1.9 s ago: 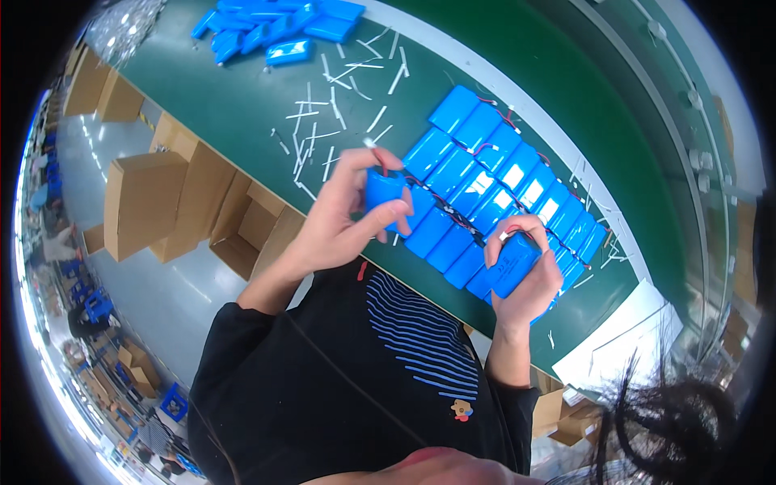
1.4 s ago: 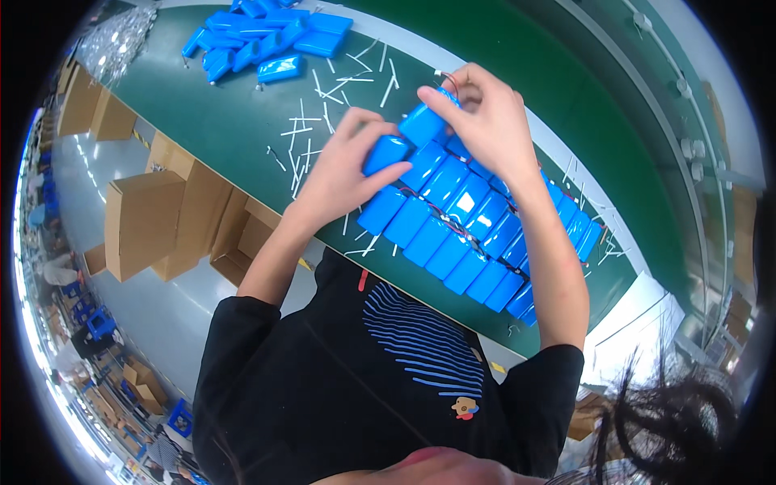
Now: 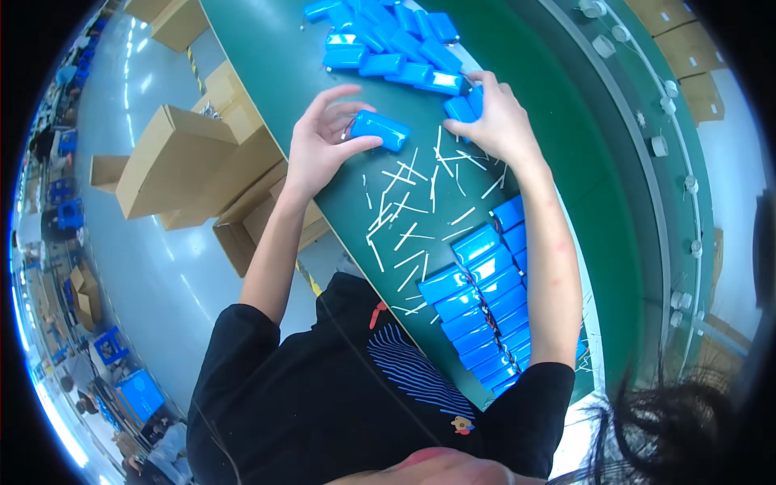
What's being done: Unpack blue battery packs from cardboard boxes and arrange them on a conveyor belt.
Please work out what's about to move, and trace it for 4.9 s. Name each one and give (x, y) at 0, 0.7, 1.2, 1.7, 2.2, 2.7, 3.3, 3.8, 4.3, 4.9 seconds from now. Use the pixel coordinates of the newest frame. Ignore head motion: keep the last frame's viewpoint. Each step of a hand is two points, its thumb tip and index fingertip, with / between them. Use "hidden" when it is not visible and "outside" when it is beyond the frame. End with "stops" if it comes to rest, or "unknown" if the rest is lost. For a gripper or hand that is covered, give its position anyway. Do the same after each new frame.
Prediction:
blue battery pack: (380, 131) (414, 217) (420, 232) (424, 243) (432, 265) (435, 261) (430, 240) (424, 244) stops
blue battery pack: (458, 110) (463, 189) (468, 212) (463, 221) stops
blue battery pack: (477, 99) (485, 178) (497, 197) (497, 206) (515, 200) (520, 212) stops
blue battery pack: (446, 84) (446, 84) (446, 84) (446, 84) (446, 84) (446, 84) (446, 84) (446, 84) (417, 127) (419, 168)
blue battery pack: hidden (469, 81) (469, 81) (469, 81) (469, 81) (469, 81) (469, 81) (472, 80) (509, 92) (496, 168)
left hand: (373, 134)/(369, 105) (414, 222)/(422, 190) (417, 233)/(428, 204) (424, 247)/(437, 228) (436, 259)/(445, 236) (431, 251)/(438, 224) (426, 249)/(424, 225) (432, 140)/(442, 123) (417, 126)/(428, 105) (405, 178)/(416, 160)
right hand: (450, 122)/(467, 83) (452, 198)/(456, 150) (455, 202)/(476, 188) (469, 207)/(492, 203) (491, 195)/(501, 188) (481, 236)/(473, 214) (460, 234)/(461, 228) (485, 99)/(482, 82) (508, 103)/(509, 85) (515, 144)/(509, 133)

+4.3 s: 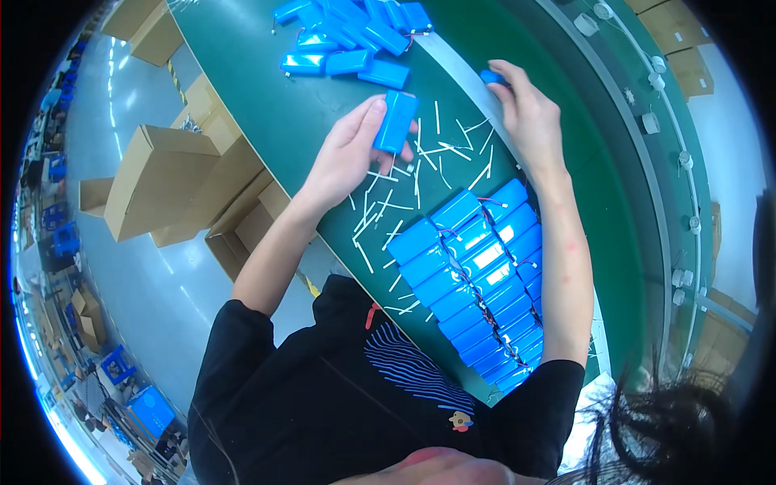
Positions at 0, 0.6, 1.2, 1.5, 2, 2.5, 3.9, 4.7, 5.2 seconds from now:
blue battery pack: (395, 121) (400, 161) (427, 186) (430, 194) (438, 186) (435, 169) (433, 174) (443, 185) (443, 184)
blue battery pack: (491, 78) (483, 158) (487, 175) (485, 177) (486, 176) (491, 141) stops
blue battery pack: (383, 74) (383, 74) (383, 74) (383, 74) (383, 74) (383, 74) hidden (386, 152) (393, 219)
left hand: (397, 120)/(408, 97) (389, 175)/(400, 155) (427, 187)/(429, 177) (439, 175)/(441, 174) (460, 159)/(460, 155) (431, 170)/(438, 147) (368, 101)/(375, 65) (386, 159)/(387, 113) (402, 207)/(413, 197)
right hand: (492, 90)/(491, 71) (501, 132)/(495, 121) (506, 147)/(502, 149) (505, 149)/(501, 156) (504, 154)/(502, 150) (506, 147)/(508, 123) (436, 175)/(430, 148) (452, 177)/(463, 165) (455, 178)/(467, 165)

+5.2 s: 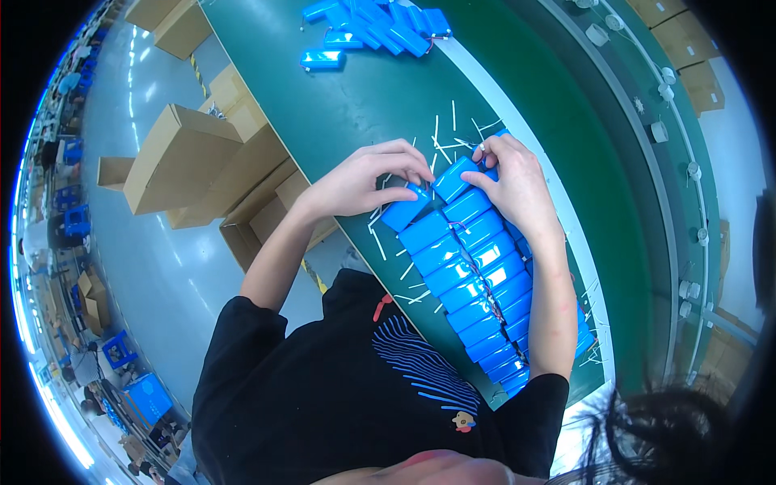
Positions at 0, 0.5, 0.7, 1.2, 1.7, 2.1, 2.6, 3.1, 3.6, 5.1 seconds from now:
blue battery pack: (498, 137) (498, 137) (487, 153) (493, 150) stops
blue battery pack: (323, 58) (323, 58) (339, 71) (393, 119) (432, 150) (479, 116) (471, 121) (485, 123) stops
blue battery pack: (343, 40) (343, 40) hidden hidden hidden (336, 48) (376, 119) (445, 148) stops
blue battery pack: hidden hidden hidden hidden hidden hidden (354, 43) (354, 43) (350, 45) (377, 171)
blue battery pack: hidden hidden hidden hidden hidden hidden (383, 41) (383, 41) (383, 41) (413, 132)
left hand: (416, 199)/(427, 190) (427, 201)/(445, 192) (360, 99)/(371, 76) (369, 115)/(375, 103) (371, 75)/(378, 55) (330, 56)/(326, 37) (370, 123)/(362, 69) (451, 133)/(463, 114) (347, 55)/(342, 38) (407, 182)/(396, 159)
right hand: (468, 175)/(479, 162) (469, 174)/(477, 159) (476, 169)/(483, 150) (448, 139)/(451, 109) (445, 145)/(438, 128) (501, 115)/(502, 105) (493, 112)/(495, 105) (502, 113)/(501, 110) (495, 90)/(498, 82) (435, 110)/(436, 114)

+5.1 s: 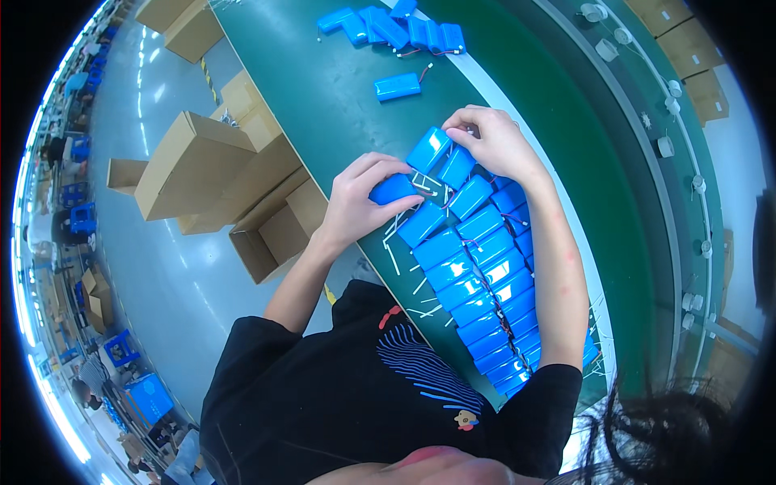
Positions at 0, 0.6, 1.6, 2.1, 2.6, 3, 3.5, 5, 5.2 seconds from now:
blue battery pack: (394, 188) (410, 199) (401, 206) stops
blue battery pack: (396, 86) (396, 86) (387, 176) (378, 183) stops
blue battery pack: (451, 38) (451, 38) (451, 38) (452, 37) (477, 119) (480, 127) stops
blue battery pack: (434, 36) (434, 36) (434, 36) (434, 36) (454, 42) (414, 109) (462, 108) stops
blue battery pack: (417, 33) (417, 33) (417, 33) (417, 33) (417, 33) (417, 33) (417, 33) (407, 126) (416, 139)
blue battery pack: hidden hidden hidden hidden hidden hidden hidden (422, 29) (430, 62)
left hand: (422, 198)/(411, 175) (431, 196)/(419, 187) (375, 172)/(383, 163) (376, 92)/(387, 81) (450, 54)/(460, 41) (421, 104)/(432, 95) (418, 63)/(428, 50) (415, 120)/(423, 107) (419, 129)/(429, 118)
right hand: (450, 127)/(451, 130) (461, 130)/(455, 132) (451, 86)/(450, 65) (471, 56)/(464, 44) (501, 100)/(503, 101) (505, 116)/(508, 113) (468, 97)/(467, 101) (435, 34)/(424, 24) (443, 53)/(441, 45)

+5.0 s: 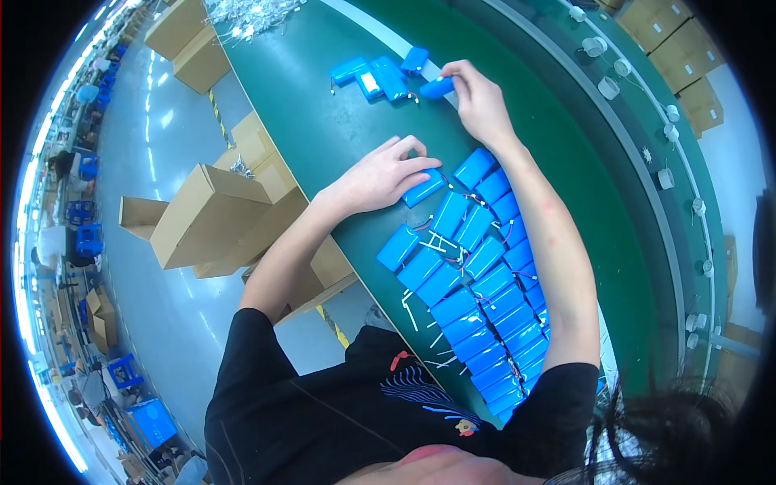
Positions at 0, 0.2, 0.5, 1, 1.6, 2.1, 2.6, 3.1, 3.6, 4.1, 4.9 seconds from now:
blue battery pack: (423, 187) (432, 200) stops
blue battery pack: (438, 87) (445, 121) (452, 150) stops
blue battery pack: (388, 80) (388, 80) (388, 90) (389, 112) (399, 192) stops
blue battery pack: (369, 82) (369, 82) (369, 82) (369, 82) (370, 89) (362, 140) (360, 207) (391, 220) (384, 226) stops
blue battery pack: hidden hidden hidden (385, 69) (385, 69) (383, 83) (420, 155) (438, 138) stops
blue battery pack: (415, 59) (415, 59) (415, 59) (415, 59) (415, 59) (415, 59) (415, 59) (415, 59) (412, 58) (409, 125) (413, 130)
blue battery pack: (348, 70) (348, 70) (348, 70) (348, 70) (348, 70) (348, 70) (348, 70) (348, 70) (348, 70) (345, 70) (371, 153)
left hand: (429, 176)/(437, 162) (433, 185)/(442, 175) (382, 111)/(401, 92) (387, 120)/(400, 105) (367, 101)/(379, 92) (358, 149)/(366, 134) (366, 206)/(366, 202) (398, 222)/(400, 212) (395, 193)/(399, 169) (335, 85)/(320, 68) (375, 142)/(382, 138)
right hand: (447, 86)/(436, 75) (455, 105)/(452, 96) (456, 136)/(457, 130) (460, 145)/(459, 134) (425, 88)/(413, 84) (403, 86)/(393, 82) (434, 126)/(433, 128) (449, 100)/(447, 98) (413, 67)/(416, 57) (419, 97)/(422, 99) (497, 104)/(494, 101)

